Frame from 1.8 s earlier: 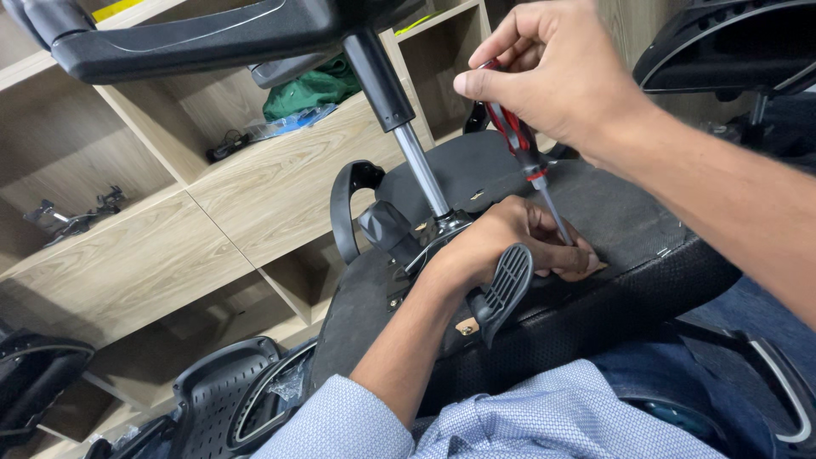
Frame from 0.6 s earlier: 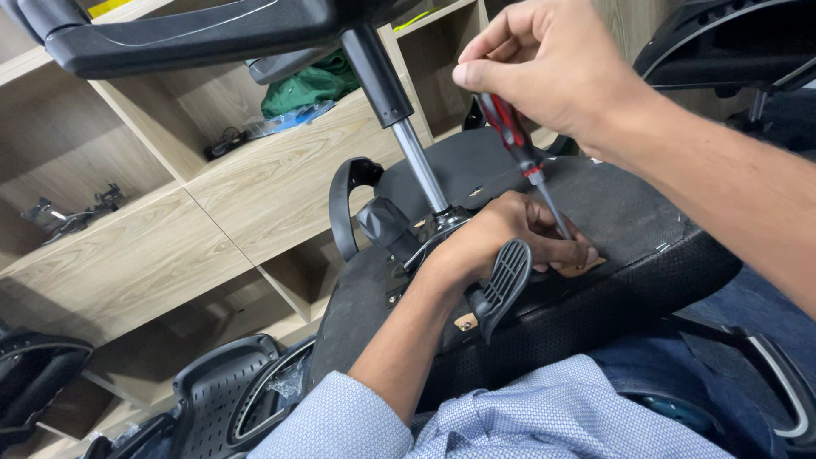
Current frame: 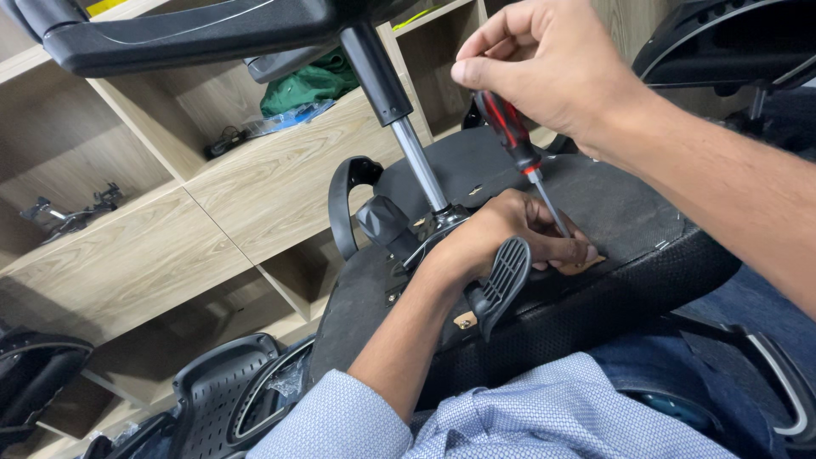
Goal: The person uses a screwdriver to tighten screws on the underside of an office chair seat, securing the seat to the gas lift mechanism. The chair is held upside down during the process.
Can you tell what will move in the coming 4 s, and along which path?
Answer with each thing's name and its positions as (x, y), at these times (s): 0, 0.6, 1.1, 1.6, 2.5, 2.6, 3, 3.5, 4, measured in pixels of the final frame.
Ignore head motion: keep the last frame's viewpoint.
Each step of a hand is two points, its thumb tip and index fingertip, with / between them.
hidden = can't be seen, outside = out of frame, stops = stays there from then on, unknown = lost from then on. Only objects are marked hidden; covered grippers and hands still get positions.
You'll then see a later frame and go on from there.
right hand: (461, 72)/(466, 63) (465, 60)/(466, 57) (463, 60)/(470, 57) (458, 60)/(467, 56) (472, 40)/(470, 48) (458, 61)/(467, 57) (484, 40)/(481, 45) (464, 47)/(464, 51) (463, 48)/(468, 50)

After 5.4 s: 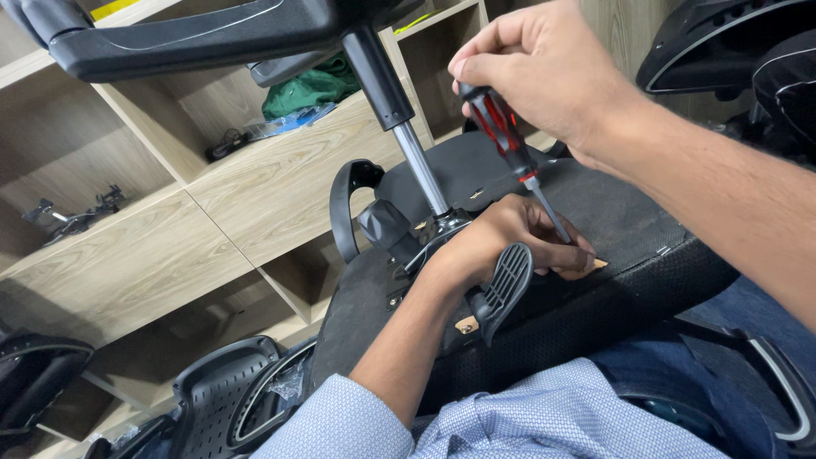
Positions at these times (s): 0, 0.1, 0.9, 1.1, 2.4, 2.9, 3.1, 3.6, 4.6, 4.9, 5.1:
right hand: (458, 67)/(456, 71) (448, 77)/(454, 79) (447, 82)/(458, 75) (463, 68)/(463, 62) (463, 69)/(465, 71) (456, 73)/(463, 71) (459, 66)/(456, 68) (455, 72)/(460, 71) (439, 85)/(447, 82) stops

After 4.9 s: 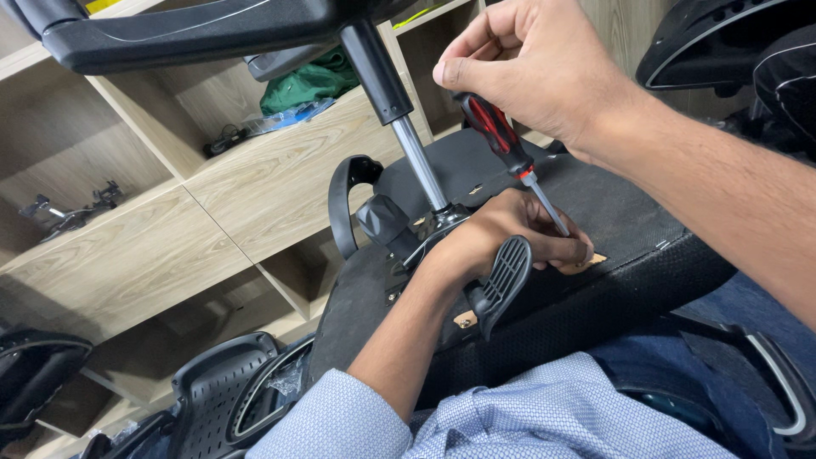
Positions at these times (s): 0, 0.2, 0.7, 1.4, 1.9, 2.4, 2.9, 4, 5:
right hand: (443, 72)/(448, 70) (442, 74)/(448, 72) (442, 72)/(450, 71) (448, 76)/(454, 69) (446, 79)/(454, 69) (448, 77)/(458, 67) (435, 88)/(438, 86) (439, 91)/(431, 82) (423, 104)/(438, 84)

